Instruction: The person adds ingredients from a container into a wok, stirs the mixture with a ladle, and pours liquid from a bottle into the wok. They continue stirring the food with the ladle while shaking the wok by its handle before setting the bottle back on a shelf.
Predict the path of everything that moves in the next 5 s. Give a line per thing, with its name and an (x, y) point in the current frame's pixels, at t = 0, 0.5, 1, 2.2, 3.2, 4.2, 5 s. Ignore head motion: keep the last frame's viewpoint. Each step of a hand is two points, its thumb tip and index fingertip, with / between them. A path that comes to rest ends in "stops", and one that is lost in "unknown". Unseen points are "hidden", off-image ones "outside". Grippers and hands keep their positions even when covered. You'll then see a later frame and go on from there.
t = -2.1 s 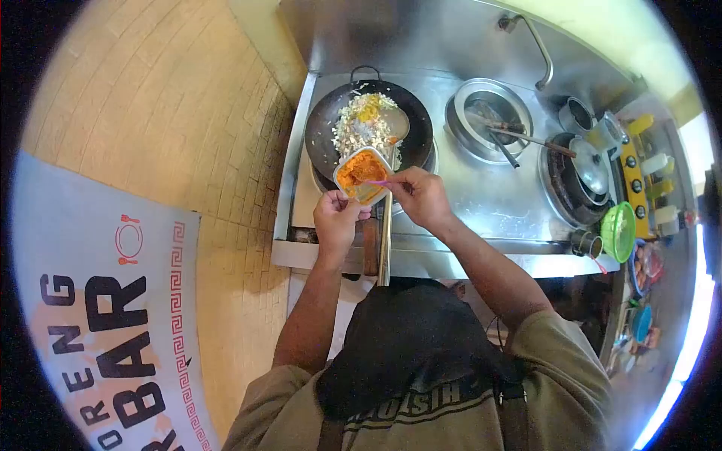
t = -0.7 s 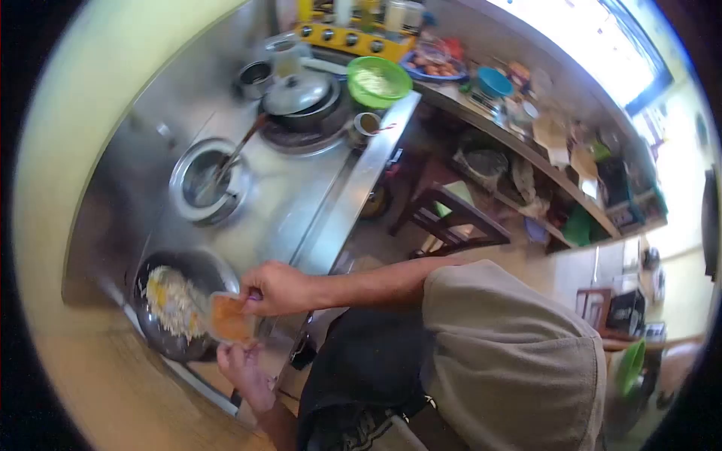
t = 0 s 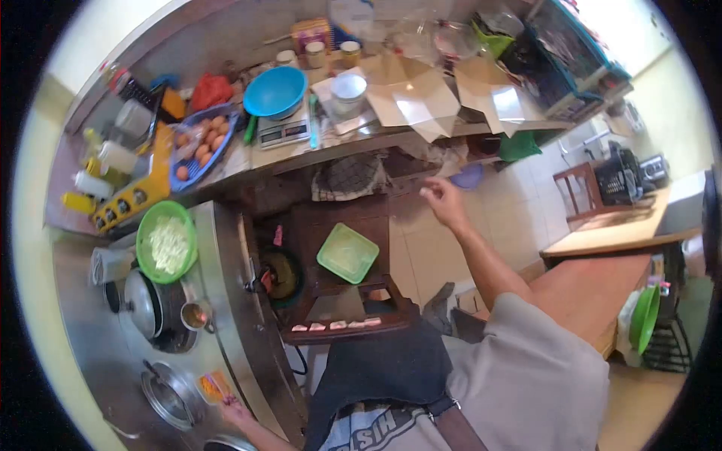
black wok with wooden handle: (226, 446) (226, 446) (226, 446) (226, 446) outside outside outside
small plastic container of orange paste: (213, 388) (214, 373) stops
small pink plastic spoon: (217, 386) (217, 370) (216, 370) hidden hidden hidden hidden
left hand: (217, 398)/(222, 397) (219, 389)/(228, 387) (244, 410)/(244, 412) outside outside outside outside
right hand: (422, 192)/(428, 181) (428, 112)/(431, 107) (338, 106)/(335, 73) outside outside outside outside

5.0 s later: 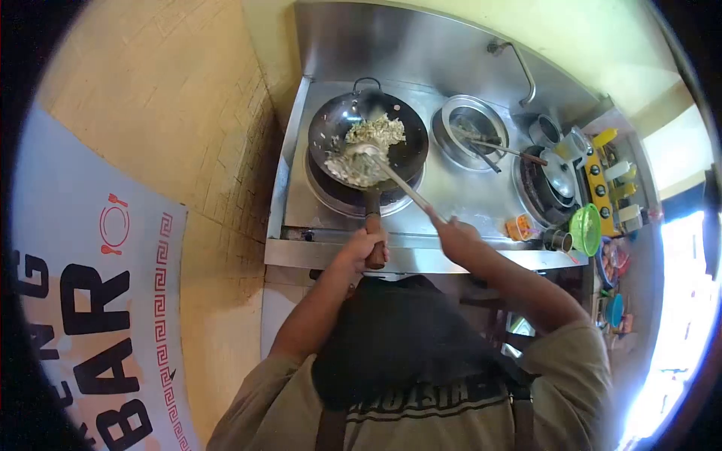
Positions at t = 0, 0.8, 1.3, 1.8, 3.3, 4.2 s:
long-handled metal ladle: (400, 183) (426, 141) (379, 150) (399, 186) (431, 147) (417, 172)
left hand: (387, 236)/(384, 236) (385, 237)/(381, 234) (381, 235)/(376, 232) (400, 242)/(397, 244) (382, 238)/(380, 235) (344, 270)/(350, 268)
right hand: (446, 234)/(436, 206) (465, 199)/(459, 171) (422, 202)/(412, 175) (444, 233)/(429, 208) (470, 201)/(464, 175) (472, 213)/(454, 186)

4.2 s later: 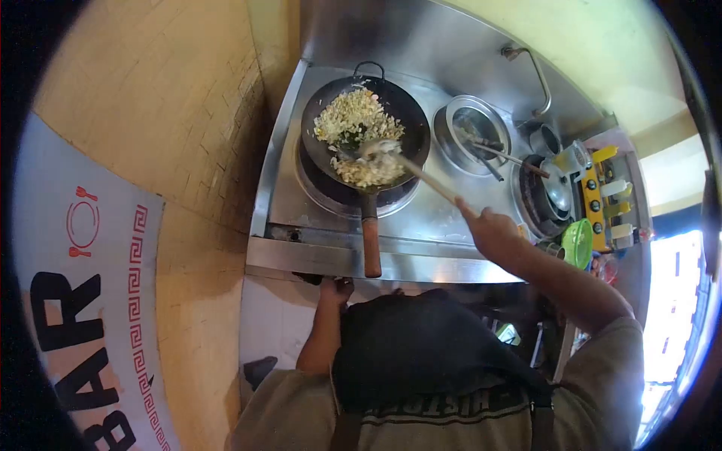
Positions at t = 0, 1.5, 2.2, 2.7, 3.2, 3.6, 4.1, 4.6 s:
black wok with wooden handle: (365, 133) (393, 186) (386, 163) (370, 139) (371, 135) (374, 136) (377, 147) (372, 140)
long-handled metal ladle: (426, 178) (428, 217) (433, 191) (431, 172) (412, 143) (411, 152) (432, 186) (404, 202)
left hand: (331, 271)/(337, 270) (387, 312)/(382, 319) (385, 275)/(384, 278) (365, 251)/(367, 243) (365, 248)/(363, 243) (366, 244)/(365, 241) (391, 246)/(388, 251) (376, 244)/(373, 248)
right hand: (480, 227)/(463, 197) (480, 295)/(464, 257) (498, 250)/(481, 219) (469, 230)/(464, 203) (434, 194)/(430, 167) (438, 200)/(434, 174) (477, 245)/(468, 212) (441, 256)/(434, 228)

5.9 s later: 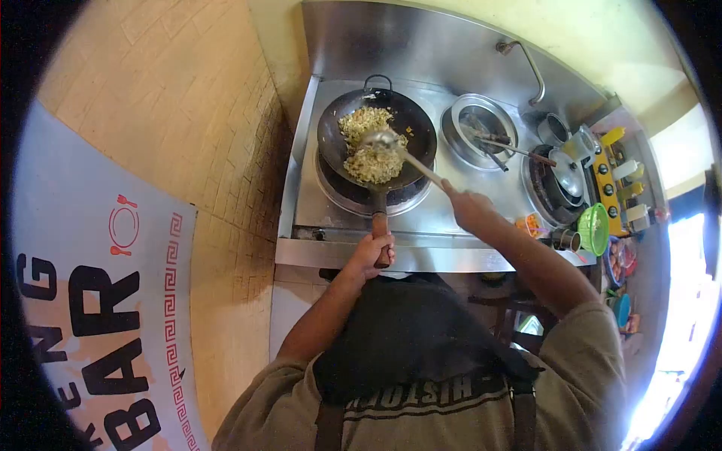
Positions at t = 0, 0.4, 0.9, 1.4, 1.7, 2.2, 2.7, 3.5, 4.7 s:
black wok with wooden handle: (377, 138) (380, 152) (386, 154) (385, 162) (379, 159) (379, 158) (382, 159) (381, 148) (379, 135)
long-handled metal ladle: (417, 165) (433, 168) (431, 192) (436, 205) (445, 196) (438, 200) (436, 201) (438, 171) (405, 158)
left hand: (392, 238)/(390, 236) (414, 242)/(412, 245) (405, 247)/(403, 254) (398, 281)/(396, 288) (386, 274)/(385, 275) (386, 256)/(385, 263) (389, 278)/(389, 277) (381, 248)/(382, 241) (380, 238)/(376, 235)
right hand: (461, 205)/(449, 180) (474, 213)/(465, 190) (473, 247)/(467, 218) (496, 268)/(477, 233) (495, 252)/(479, 224) (493, 249)/(468, 216) (482, 248)/(467, 218) (499, 213)/(478, 187) (448, 200)/(435, 176)

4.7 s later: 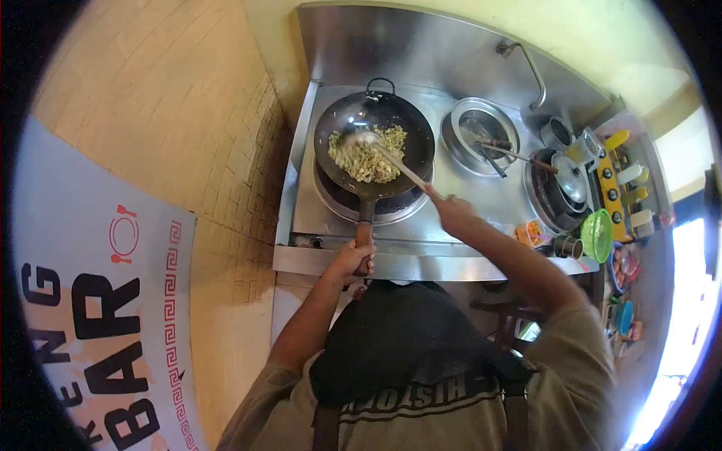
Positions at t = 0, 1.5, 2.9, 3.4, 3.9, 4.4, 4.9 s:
long-handled metal ladle: (400, 167) (399, 201) (413, 177) (411, 169) (408, 171) (396, 161) (393, 151)
right hand: (444, 209)/(431, 185) (428, 246)/(424, 221) (431, 203)/(427, 188) (430, 198)/(427, 187) (431, 205)/(430, 192) (417, 192)/(415, 175) (421, 198)/(420, 174)

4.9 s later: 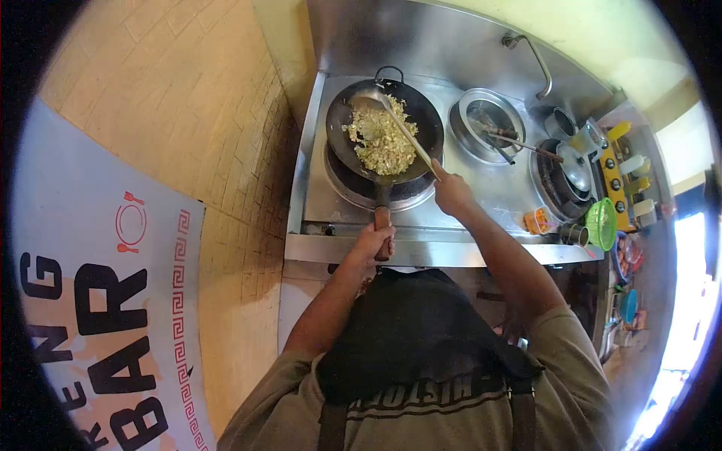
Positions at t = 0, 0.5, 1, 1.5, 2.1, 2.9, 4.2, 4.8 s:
black wok with wooden handle: (385, 131) (386, 131) (402, 162) (391, 164) (401, 166) (389, 136) (389, 140) (382, 132)
long-handled metal ladle: (408, 136) (417, 151) (450, 199) (444, 195) (448, 196) (440, 168) (483, 163) (431, 166)
left hand: (394, 227)/(390, 226) (393, 228)/(391, 227) (405, 268)/(404, 273) (396, 284)/(397, 278) (408, 281)/(406, 281) (396, 235)/(396, 229) (409, 233)/(406, 235) (400, 233)/(395, 230)
right hand: (437, 182)/(434, 159) (438, 194)/(439, 175) (508, 257)/(486, 220) (498, 250)/(477, 216) (489, 246)/(472, 209) (480, 220)/(472, 191) (536, 188)/(514, 166) (452, 195)/(449, 176)

